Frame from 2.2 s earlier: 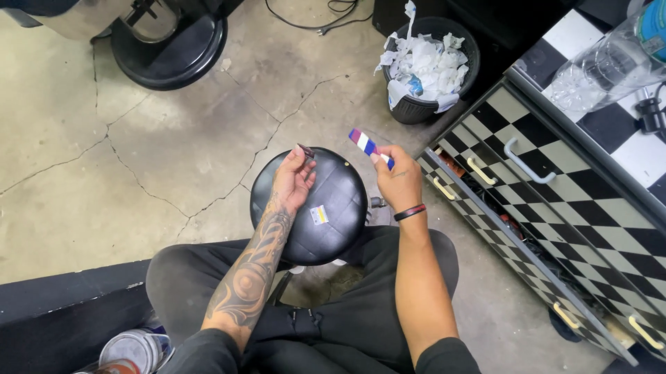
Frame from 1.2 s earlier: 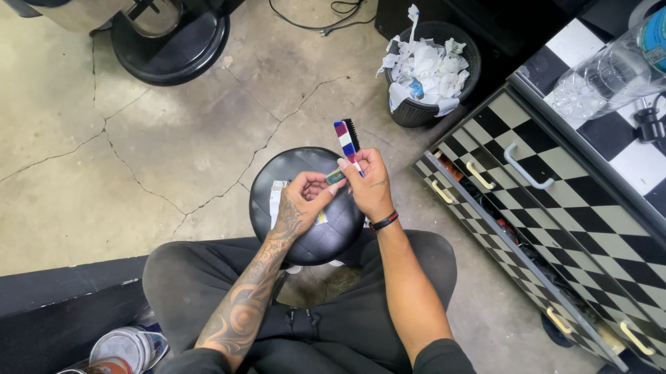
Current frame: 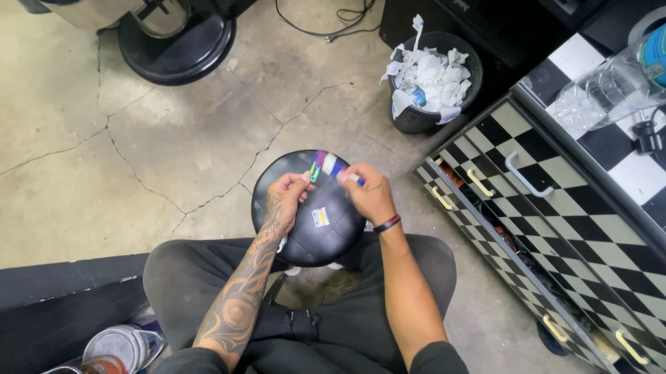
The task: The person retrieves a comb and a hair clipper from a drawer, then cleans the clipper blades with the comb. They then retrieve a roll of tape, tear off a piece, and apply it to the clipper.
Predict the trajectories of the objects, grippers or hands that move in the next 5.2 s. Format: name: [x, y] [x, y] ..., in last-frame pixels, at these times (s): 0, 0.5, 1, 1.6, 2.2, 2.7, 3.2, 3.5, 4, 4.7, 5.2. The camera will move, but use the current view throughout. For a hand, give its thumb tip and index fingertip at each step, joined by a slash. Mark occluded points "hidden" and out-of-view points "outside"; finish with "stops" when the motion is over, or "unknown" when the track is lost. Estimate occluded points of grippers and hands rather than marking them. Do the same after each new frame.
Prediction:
striped cleaning brush: [337, 168] [365, 154] [359, 168] [330, 169] [223, 159] [226, 200] [301, 202] [293, 212] [306, 185] [288, 230] [292, 198]
small green and black clipper blade: [314, 172] [327, 192] [324, 199] stops
white hair clipper: [281, 243] [281, 243] [281, 243] [281, 243] [281, 243] [281, 243] [264, 207] [265, 207] [269, 208] [268, 210] [264, 213]
left hand: [306, 176]/[308, 179] [320, 189]/[318, 194] [318, 181]/[310, 188] [203, 171]/[221, 160] [155, 164]/[193, 130] [209, 151]/[235, 134] [299, 229]/[277, 219] [294, 229]/[273, 222] [296, 240]/[275, 228] [292, 245]/[275, 230] [287, 246]/[270, 234]
right hand: [344, 177]/[347, 175] [368, 161]/[372, 163] [369, 178]/[367, 181] [337, 179]/[339, 171] [240, 170]/[244, 170] [247, 185]/[243, 184] [314, 207]/[314, 209] [305, 202]/[308, 202] [313, 197]/[314, 197] [300, 216]/[301, 217] [302, 205]/[304, 203]

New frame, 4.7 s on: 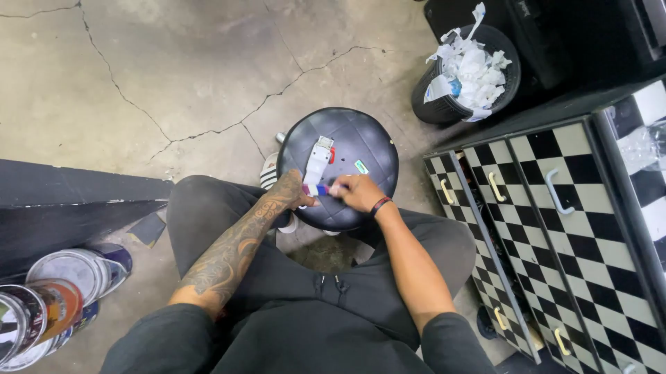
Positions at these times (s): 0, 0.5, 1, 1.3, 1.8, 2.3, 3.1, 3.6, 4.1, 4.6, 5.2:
striped cleaning brush: [321, 190] [334, 158] [348, 156] [378, 134] [365, 147] [364, 148] [381, 140] [405, 136] [376, 145] [363, 147] [365, 149]
white hair clipper: [316, 166] [316, 168] [320, 169] [325, 165] [328, 160] [325, 162] [314, 138] [319, 140] [320, 155] [324, 165] [332, 179]
left hand: [319, 206]/[299, 186] [317, 206]/[297, 190] [315, 200]/[295, 182] [325, 189]/[302, 169] [340, 179]/[315, 157] [328, 177]/[311, 162] [317, 154]/[311, 135] [321, 153]/[315, 130] [331, 167]/[317, 153] [332, 174]/[314, 156] [330, 164]/[312, 136]
right hand: [337, 179]/[335, 180] [345, 168]/[345, 167] [368, 156]/[363, 152] [388, 149]/[389, 140] [378, 170]/[373, 159] [376, 168]/[378, 154] [390, 143]/[386, 134] [416, 147]/[411, 140] [380, 162]/[381, 158] [368, 174]/[370, 168] [377, 163]/[369, 158]

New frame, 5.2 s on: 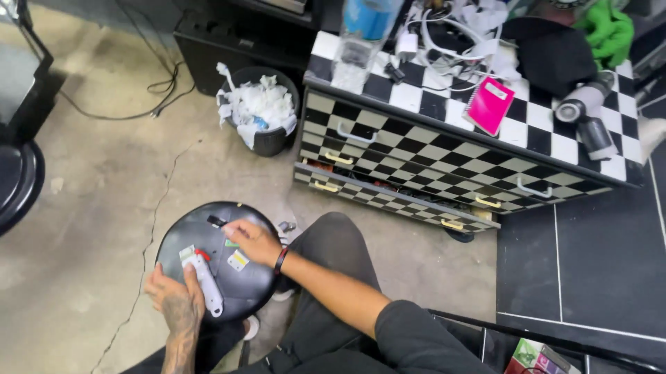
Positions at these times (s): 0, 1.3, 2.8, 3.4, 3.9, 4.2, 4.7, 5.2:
white hair clipper: [203, 278] [188, 272] [196, 276] [193, 276] [189, 278] [191, 276] [199, 271] [202, 270]
checkered top drawer: [442, 158] [437, 161] [434, 223] stops
clear labeled plastic bag: hidden hidden [399, 163] [395, 140] [347, 152] [435, 99] [419, 153] [430, 149]
pink plastic packet: hidden hidden [391, 153] [391, 153] [368, 171] [430, 105] [428, 181] [440, 171]
left hand: [194, 269]/[161, 264] [211, 283]/[193, 292] [221, 282]/[184, 287] [218, 284]/[179, 289] [215, 286]/[179, 290] [217, 283]/[181, 286] [222, 278]/[191, 280] [221, 280]/[184, 283]
right hand: [229, 231]/[224, 232] [344, 146]/[347, 150] [410, 171]/[430, 140] [404, 152]/[405, 130] [366, 182]/[358, 145] [413, 130]/[423, 120] [440, 157]/[439, 156] [385, 185]/[378, 162]

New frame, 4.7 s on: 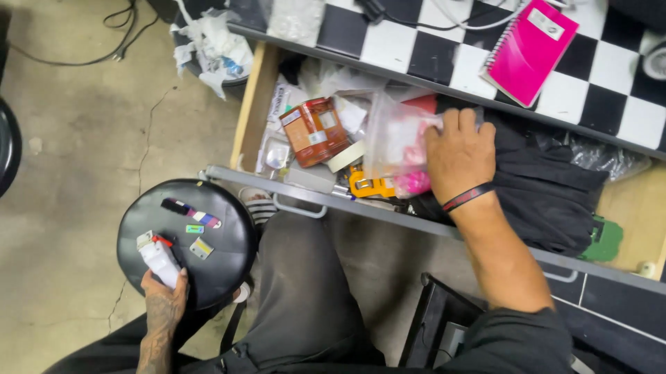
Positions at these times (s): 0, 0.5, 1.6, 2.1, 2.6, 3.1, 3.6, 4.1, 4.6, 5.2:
white hair clipper: [159, 261] [165, 257] [138, 268] [133, 286] stops
clear labeled plastic bag: [406, 135] [421, 133] stops
pink plastic packet: [412, 182] [431, 165] stops
roll of masking tape: [347, 156] [348, 154] hidden [121, 365] outside outside [134, 368] [158, 350] [178, 337] [152, 326]
left hand: [182, 270]/[151, 270] [184, 270]/[148, 271] [153, 270]/[119, 267] outside/[84, 355] outside/[117, 365] outside/[128, 365] outside [163, 353]/[141, 334] [163, 347]/[165, 333] [180, 325]/[176, 327]
right hand: [439, 140]/[437, 137] [365, 170]/[356, 138] [304, 163]/[289, 148] outside/[109, 363] outside outside [135, 366]/[148, 354] [143, 350]/[159, 345] [192, 303]/[204, 290] [162, 345]/[163, 344]

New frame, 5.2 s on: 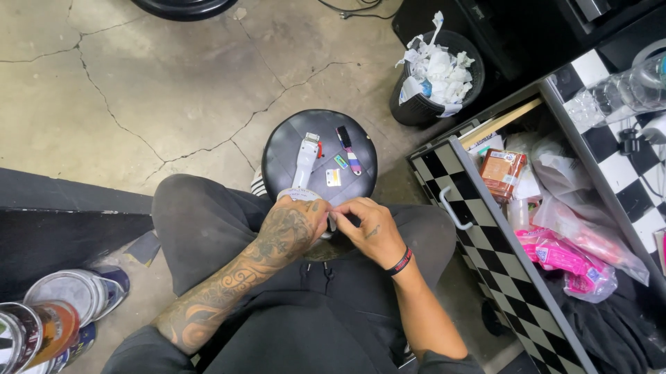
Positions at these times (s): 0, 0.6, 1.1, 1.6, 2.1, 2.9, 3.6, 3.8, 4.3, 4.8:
white hair clipper: [306, 161] [306, 161] [306, 161] [306, 161] [304, 162] [341, 218] [347, 223] stops
roll of masking tape: [300, 198] [313, 229] [442, 181] [516, 207] stops
torn piece of masking tape: [332, 221] [339, 229] [497, 240] [514, 264] [397, 203] [362, 214] [362, 220] [361, 221] [356, 227] [359, 228]
left hand: [329, 215]/[322, 213] [325, 227]/[328, 224] [463, 215]/[490, 190] [474, 232]/[498, 201] [312, 168]/[297, 147] [360, 233]/[343, 196] [359, 225]/[350, 210] [356, 224]/[348, 212] [355, 229]/[349, 214] [355, 232]/[350, 214]
right hand: [333, 215]/[334, 215] [333, 228]/[338, 230] [502, 244]/[510, 236] [515, 265]/[524, 264] [399, 203]/[411, 190] [367, 213]/[375, 186] [364, 221]/[377, 199] [369, 221]/[378, 204] [364, 232]/[364, 227] [365, 232]/[365, 228]

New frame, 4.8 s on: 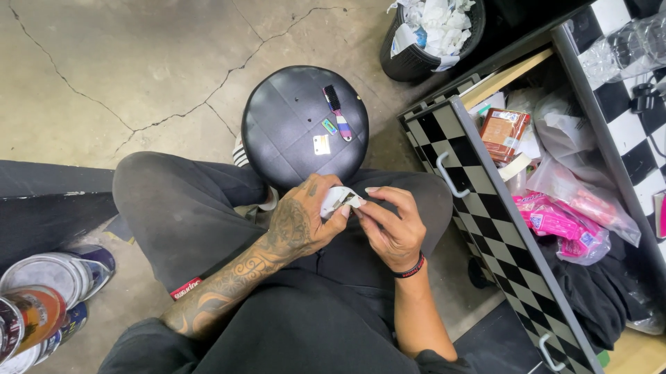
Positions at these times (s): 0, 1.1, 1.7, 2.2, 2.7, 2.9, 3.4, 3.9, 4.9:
small green and black clipper blade: [329, 126] [329, 126] [329, 126] [330, 129] [327, 126] [339, 122] [352, 136] [310, 133] [310, 156]
white hair clipper: [336, 202] [335, 204] [295, 191] [279, 123] [286, 119] [284, 117] [286, 124] [291, 135] [284, 142]
left hand: [348, 206]/[342, 185] [346, 208]/[342, 187] [296, 179]/[300, 175] [281, 112]/[288, 114] [293, 119]/[291, 114] [301, 123]/[291, 113] [309, 133]/[299, 114] [317, 147]/[311, 121] [303, 170]/[305, 131]
right hand: [359, 206]/[359, 202] [349, 210]/[359, 193] [357, 176]/[360, 159] [331, 133]/[339, 128] [328, 132]/[336, 123] [338, 119]/[336, 110] [364, 129]/[356, 125] [321, 132]/[322, 126] [316, 154]/[321, 153]

